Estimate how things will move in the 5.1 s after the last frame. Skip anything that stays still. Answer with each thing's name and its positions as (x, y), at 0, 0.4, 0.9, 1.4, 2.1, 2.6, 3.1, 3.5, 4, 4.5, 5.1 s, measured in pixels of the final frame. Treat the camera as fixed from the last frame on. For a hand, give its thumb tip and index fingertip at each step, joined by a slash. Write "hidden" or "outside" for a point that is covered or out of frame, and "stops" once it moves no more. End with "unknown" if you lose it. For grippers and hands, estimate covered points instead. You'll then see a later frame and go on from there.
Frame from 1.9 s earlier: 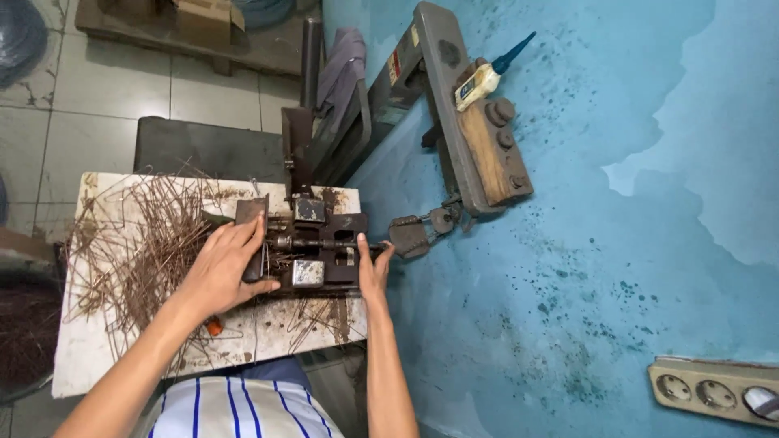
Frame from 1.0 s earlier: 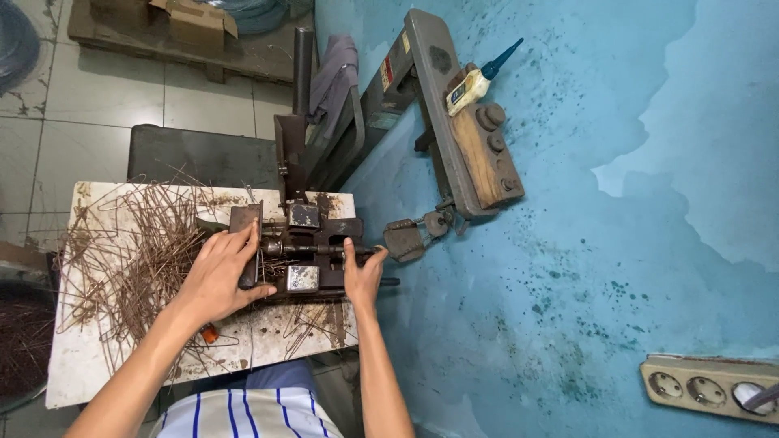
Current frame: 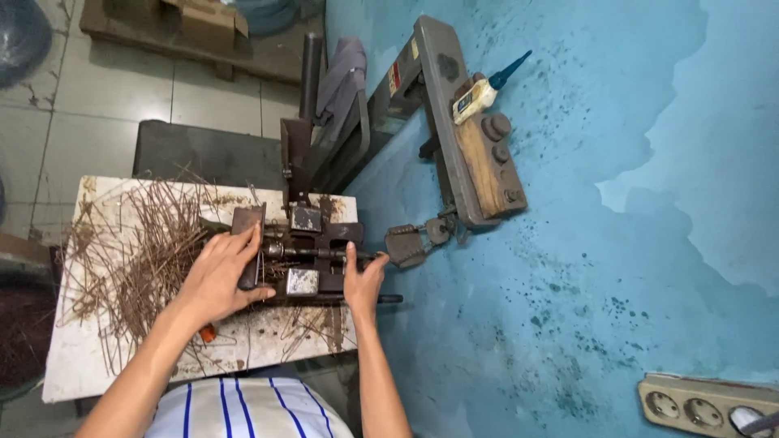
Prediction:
hinged metal clamp lever with handle: (303, 122) (303, 122) (303, 122) (303, 122) (303, 122) (303, 122) (303, 122) (303, 122) (300, 125) (308, 279) (307, 274)
left hand: (276, 297)/(261, 229) (276, 297)/(262, 229) (278, 298)/(262, 227) (276, 297)/(260, 230) (275, 300)/(261, 230) (275, 297)/(262, 228) (275, 294)/(259, 228) (284, 261)/(256, 237) (285, 119)/(303, 145) (297, 298)/(310, 252) (332, 355)/(318, 339)
right hand: (355, 245)/(377, 252) (353, 239)/(384, 254) (348, 240)/(379, 250) (354, 247)/(382, 256) (347, 246)/(374, 251) (353, 246)/(376, 253) (359, 246)/(368, 248) (352, 248)/(383, 259) (350, 249)/(383, 258) (349, 251)/(384, 257) (385, 265)/(379, 259)

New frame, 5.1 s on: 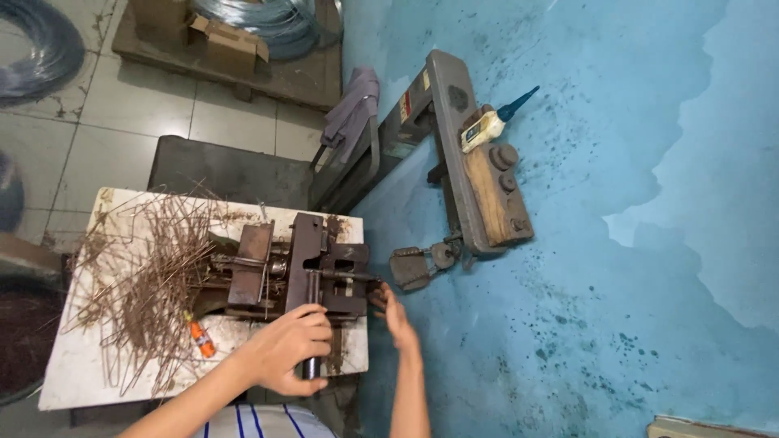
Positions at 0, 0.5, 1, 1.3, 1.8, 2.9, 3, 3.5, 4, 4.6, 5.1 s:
left hand: (331, 381)/(319, 363) (322, 406)/(319, 386) (325, 403)/(324, 383) (328, 401)/(323, 383) (324, 395)/(316, 378) (321, 397)/(316, 384) (324, 398)/(317, 385) (325, 398)/(319, 383) (324, 398)/(316, 384) (329, 398)/(324, 384) (331, 396)/(317, 383)
right hand: (389, 289)/(383, 283) (380, 353)/(376, 349) (435, 270)/(429, 257) (414, 218)/(414, 203) (370, 266)/(370, 253) (432, 246)/(434, 226) (430, 224)/(429, 219) (412, 218)/(417, 202) (365, 323)/(372, 303) (441, 291)/(438, 285) (409, 216)/(416, 206)

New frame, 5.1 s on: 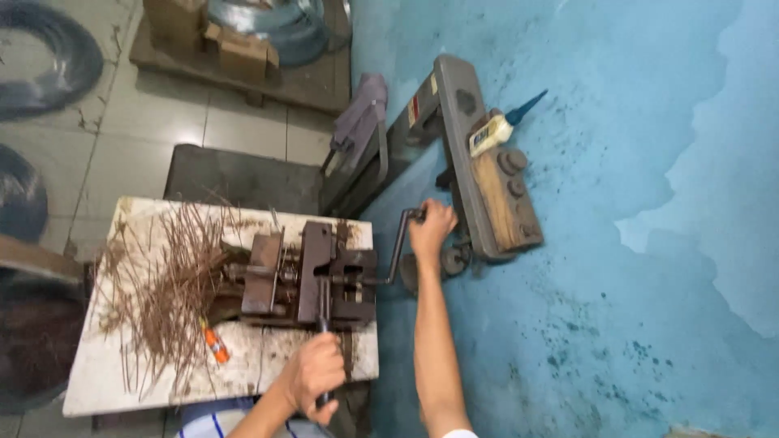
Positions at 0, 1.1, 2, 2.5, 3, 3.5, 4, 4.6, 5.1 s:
left hand: (338, 403)/(325, 389) (334, 397)/(327, 388) (334, 403)/(329, 388) (331, 403)/(322, 391) (335, 405)/(327, 391) (340, 405)/(333, 392) (338, 402)/(330, 391) (303, 347)/(324, 271) (305, 322)/(314, 270)
right hand: (414, 220)/(421, 210) (433, 319)/(438, 326) (380, 262)/(381, 259) (417, 359)/(413, 348) (442, 273)/(437, 280) (402, 217)/(408, 208) (369, 328)/(374, 315) (370, 329)/(373, 314) (392, 288)/(398, 283)

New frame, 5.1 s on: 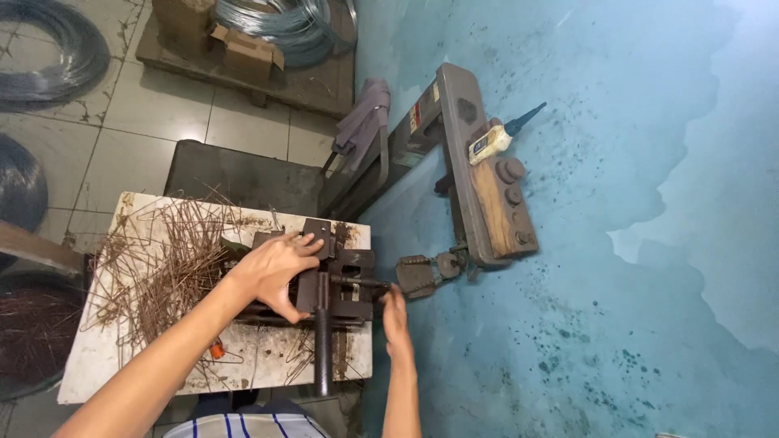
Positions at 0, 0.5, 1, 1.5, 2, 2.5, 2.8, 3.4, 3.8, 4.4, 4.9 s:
hinged metal clamp lever with handle: (321, 298) (335, 210) (328, 184) (327, 160) stops
left hand: (303, 320)/(314, 270) (318, 209)/(323, 215) (313, 175)/(316, 193) (310, 175)/(298, 186) (282, 245)/(272, 232) (289, 249)/(267, 224) (287, 247)/(271, 232) (285, 248)/(268, 229) (285, 250)/(270, 232) (284, 250)/(271, 233) (285, 249)/(268, 226)
right hand: (390, 291)/(395, 287) (359, 275)/(370, 272) (362, 275)/(372, 273) (363, 275)/(371, 272) (371, 268)/(378, 291) (381, 268)/(378, 288) (382, 267)/(380, 289) (395, 272)/(378, 290) stops

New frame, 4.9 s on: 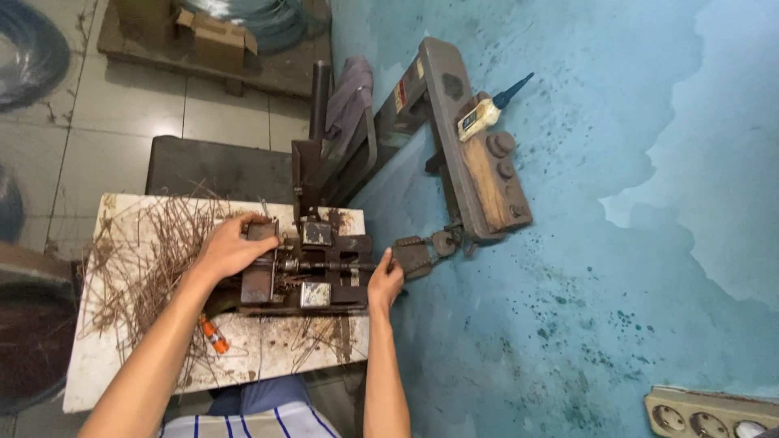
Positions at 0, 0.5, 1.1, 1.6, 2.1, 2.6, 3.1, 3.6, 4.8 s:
right hand: (391, 255)/(377, 271) (388, 254)/(381, 261) (392, 254)/(386, 262) (395, 259)/(396, 268) (392, 258)/(395, 278) (387, 258)/(392, 273) (391, 257)/(395, 267) (391, 258)/(394, 270) (393, 256)/(384, 269)

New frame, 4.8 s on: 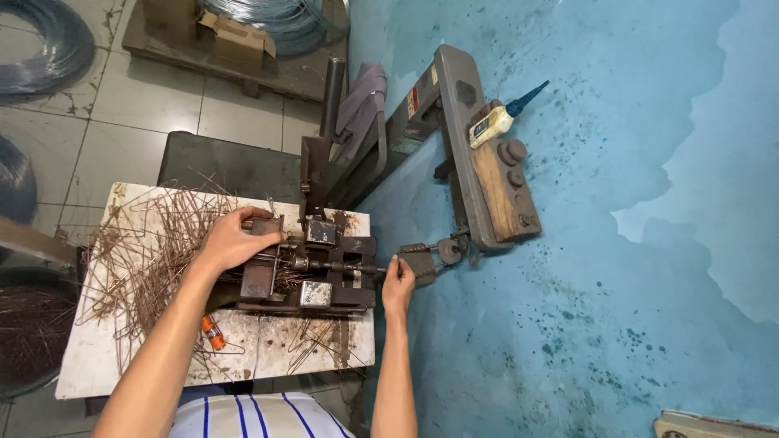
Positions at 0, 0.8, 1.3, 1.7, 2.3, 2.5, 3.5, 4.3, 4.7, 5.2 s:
thin bent wire piece: (264, 257) (264, 257) (264, 257) (264, 257) (264, 257) (264, 257) (264, 257) (264, 260) (265, 259) (281, 257)
right hand: (398, 261)/(388, 273) (392, 260)/(393, 262) (313, 261)/(359, 243) (323, 263)/(356, 272) (334, 261)/(372, 263) (335, 261)/(374, 267) (308, 258)/(316, 256) (287, 265)/(288, 264) (289, 270)/(284, 269) (315, 270)/(308, 268)

